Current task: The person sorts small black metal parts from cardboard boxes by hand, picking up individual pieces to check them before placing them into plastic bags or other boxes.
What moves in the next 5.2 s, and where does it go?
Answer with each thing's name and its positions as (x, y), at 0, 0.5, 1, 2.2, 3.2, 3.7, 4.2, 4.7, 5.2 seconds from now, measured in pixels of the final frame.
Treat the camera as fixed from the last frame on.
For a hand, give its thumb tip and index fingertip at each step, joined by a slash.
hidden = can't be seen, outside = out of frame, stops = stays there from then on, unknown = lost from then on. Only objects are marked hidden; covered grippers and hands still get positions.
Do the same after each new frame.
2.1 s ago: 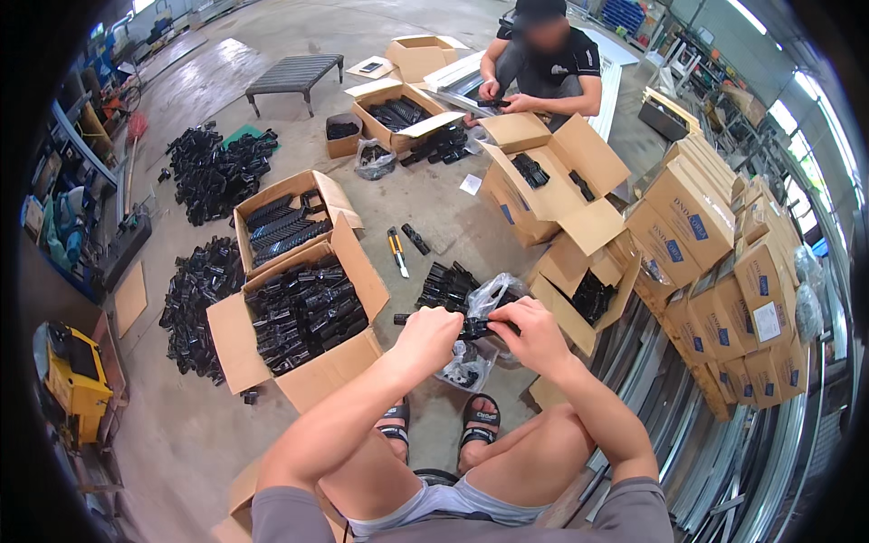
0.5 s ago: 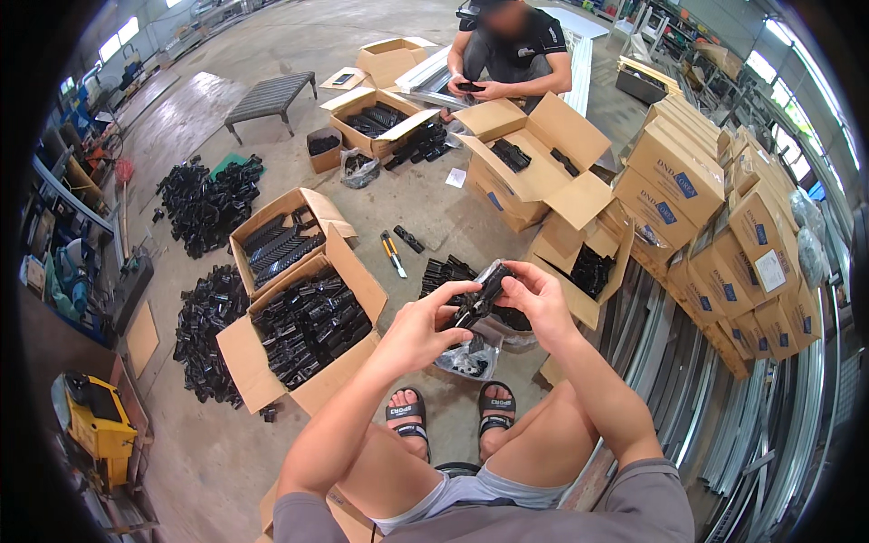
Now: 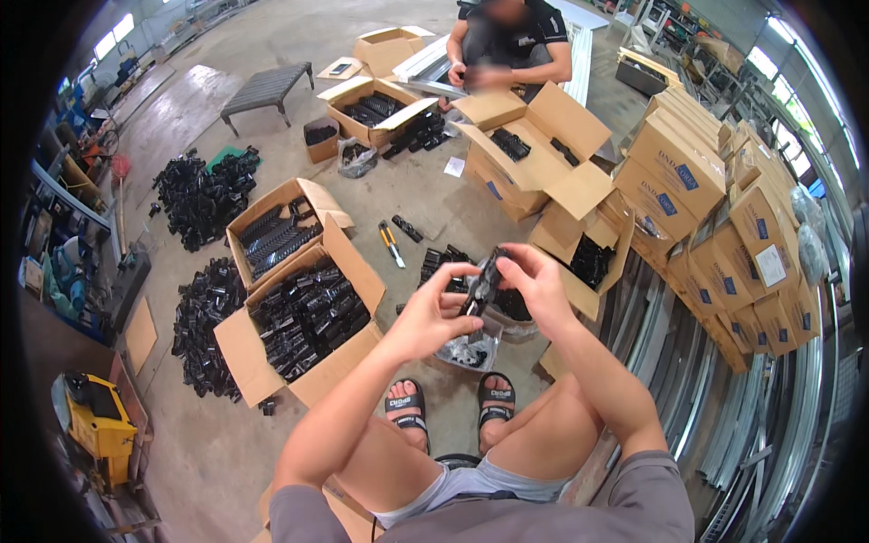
black metal pipe joint clamp: (482, 286) (429, 247) (420, 249) (476, 281) (483, 281) (485, 282) (487, 284) stops
left hand: (478, 324)/(476, 271) (441, 282)/(417, 235) (434, 284)/(413, 241) (480, 318)/(463, 260) (485, 323)/(471, 270) (487, 324)/(474, 271) (486, 326)/(473, 271) (488, 327)/(478, 273) (488, 329)/(480, 274)
right hand: (502, 258)/(498, 248) (483, 348)/(482, 345) (464, 358)/(468, 359) (500, 269)/(499, 258) (504, 277)/(503, 268) (507, 274)/(502, 270) (509, 279)/(509, 278) (510, 280)/(509, 278) (519, 274)/(512, 281)

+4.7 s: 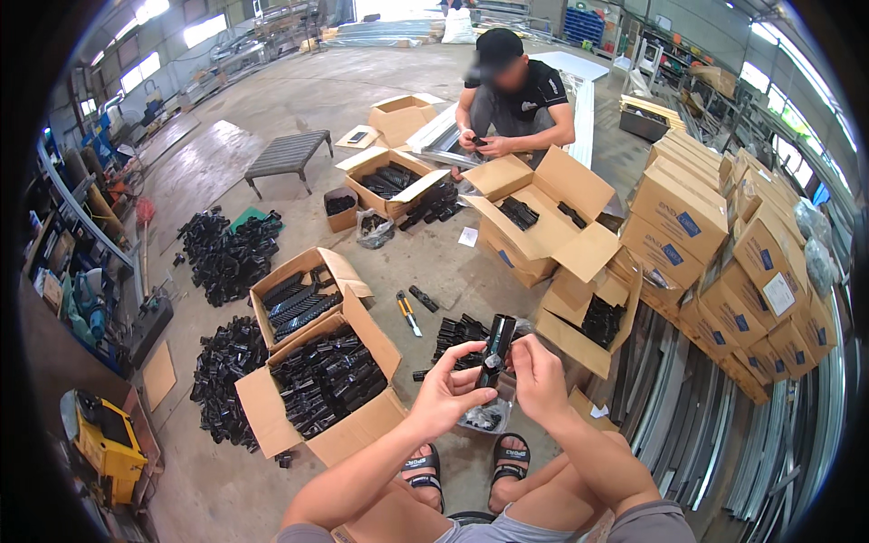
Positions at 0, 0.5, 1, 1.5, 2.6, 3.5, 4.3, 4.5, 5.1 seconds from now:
black metal pipe joint clamp: (494, 357) (496, 357) (490, 374) (484, 357) (488, 381) (492, 384) (460, 377) (453, 377) (441, 370)
left hand: (493, 394)/(484, 345) (494, 396)/(486, 346) (470, 395)/(492, 360) (466, 356)/(464, 348) (490, 395)/(488, 356) (490, 417)/(490, 381) (435, 399)/(454, 361) (430, 396)/(449, 362) (426, 386)/(443, 355)
right hand: (514, 350)/(513, 348) (521, 344)/(516, 351) (521, 346)/(514, 355) (499, 370)/(505, 361) (510, 360)/(503, 349) (508, 362)/(503, 354) (509, 366)/(515, 365) (506, 367)/(512, 368) (509, 360)/(515, 360)

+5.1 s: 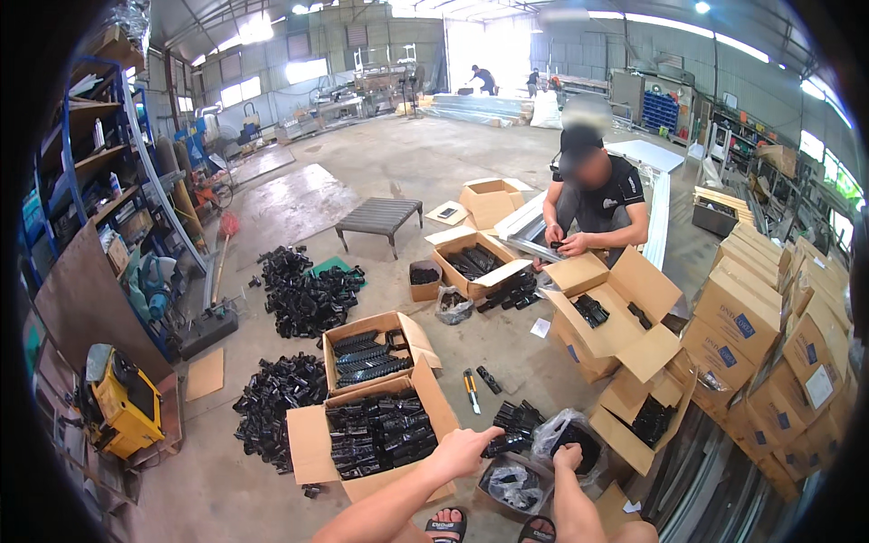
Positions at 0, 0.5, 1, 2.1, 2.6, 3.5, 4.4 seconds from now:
black metal pipe joint clamp: (500, 444) (510, 447) (509, 450) (530, 439) (531, 447) (532, 443) (520, 422)
left hand: (482, 456)/(504, 431) (482, 459)/(508, 431) (484, 463)/(503, 434) (507, 462)/(531, 423) (514, 466)/(538, 428) (518, 471)/(537, 427) (513, 445)/(519, 403)
right hand: (561, 447)/(567, 447) (531, 442)/(533, 436) (517, 450)/(518, 447) (558, 433)/(555, 421) (562, 439)/(560, 426) (565, 427)/(557, 421) (521, 500)/(524, 495)

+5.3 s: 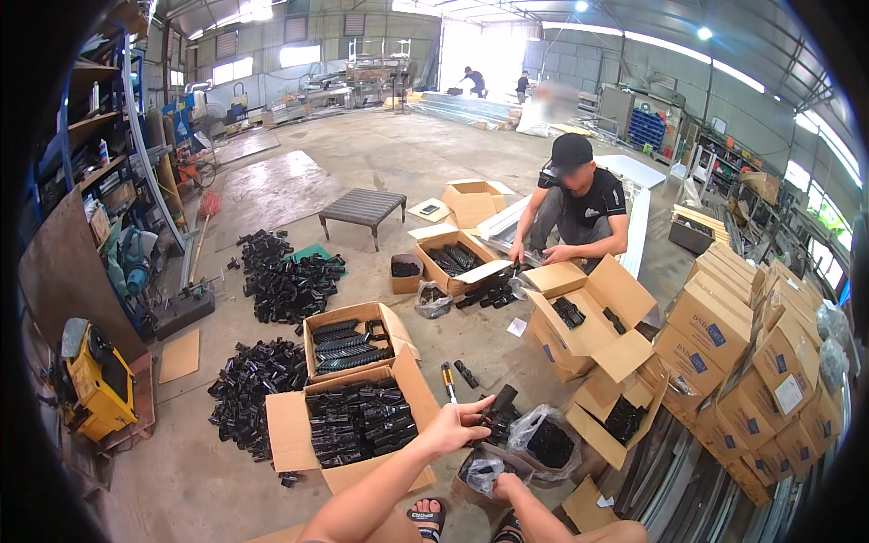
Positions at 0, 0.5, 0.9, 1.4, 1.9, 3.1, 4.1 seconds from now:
black metal pipe joint clamp: (494, 413) (500, 413) (500, 416) (504, 416) (507, 420) (472, 410) hidden
left hand: (488, 432)/(493, 396) (494, 436)/(498, 397) (495, 438)/(500, 399) (497, 439)/(504, 399) (498, 441)/(507, 401) (463, 430)/(476, 397) (407, 458)/(409, 426)
right hand: (496, 492)/(496, 490) (523, 426)/(522, 419) (518, 416)/(521, 409) (525, 411)/(520, 414) (527, 416)/(522, 424) (535, 431)/(523, 441) (485, 443)/(487, 443)

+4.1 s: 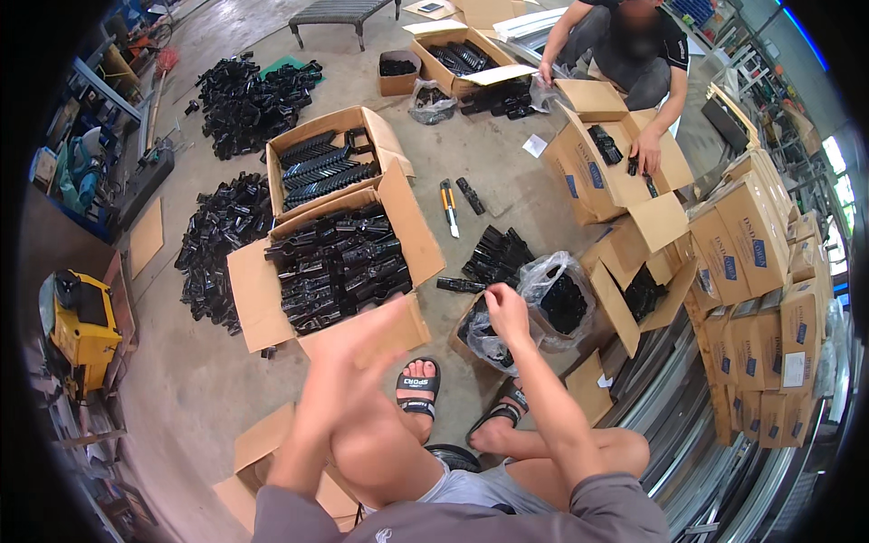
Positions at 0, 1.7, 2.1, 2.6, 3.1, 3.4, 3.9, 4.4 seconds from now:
black metal pipe joint clamp: (460, 285) (455, 291) (461, 278) (523, 302) (638, 321) (636, 295) (619, 309) (598, 314)
left hand: (393, 352)/(394, 303) (500, 456)/(522, 422) (500, 477)/(519, 448) (469, 338)/(482, 285) (583, 328)/(583, 272) (577, 321)/(585, 259) (577, 331)/(587, 286) (564, 345)/(565, 298)
right hand: (487, 293)/(489, 292) (455, 290)/(455, 283) (454, 285)/(455, 278) (505, 290)/(509, 275) (615, 290)/(644, 257) (611, 284)/(612, 251) (605, 298)/(599, 280) (589, 310)/(584, 282)

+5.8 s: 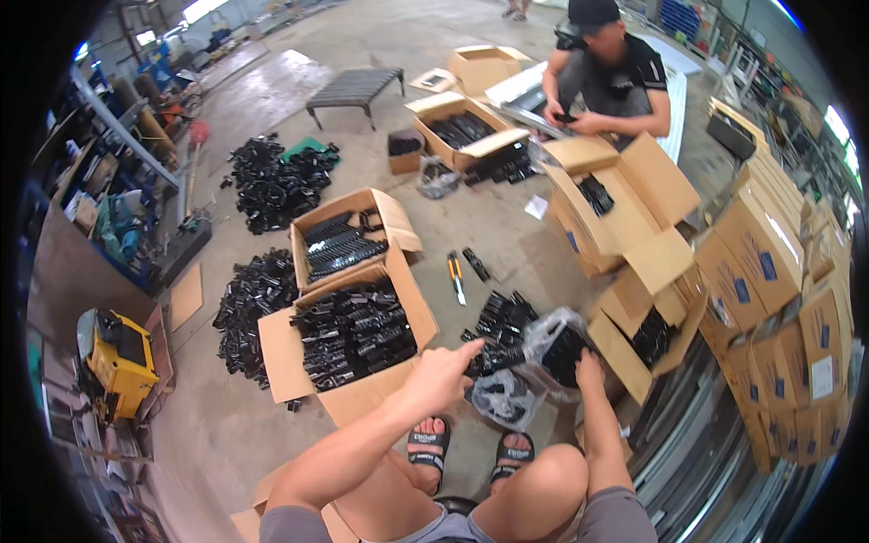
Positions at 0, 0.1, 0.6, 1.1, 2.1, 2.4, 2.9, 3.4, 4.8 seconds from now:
black metal pipe joint clamp: (492, 360) (484, 362) (488, 351) (498, 361) (499, 346) (507, 339) (510, 349) (517, 348) (518, 351)
left hand: (465, 382)/(475, 344) (463, 380)/(474, 341) (467, 372)/(480, 338) (473, 377)/(486, 344) (482, 374)/(497, 331) (487, 371)/(501, 322) (496, 385)/(510, 331) (504, 383)/(516, 330) (502, 391)/(511, 334)
right hand: (575, 362)/(581, 354) (574, 363)/(579, 355) (555, 352)/(548, 347) (504, 351)/(512, 347) (535, 333)/(529, 320) (543, 329)/(538, 314) stops

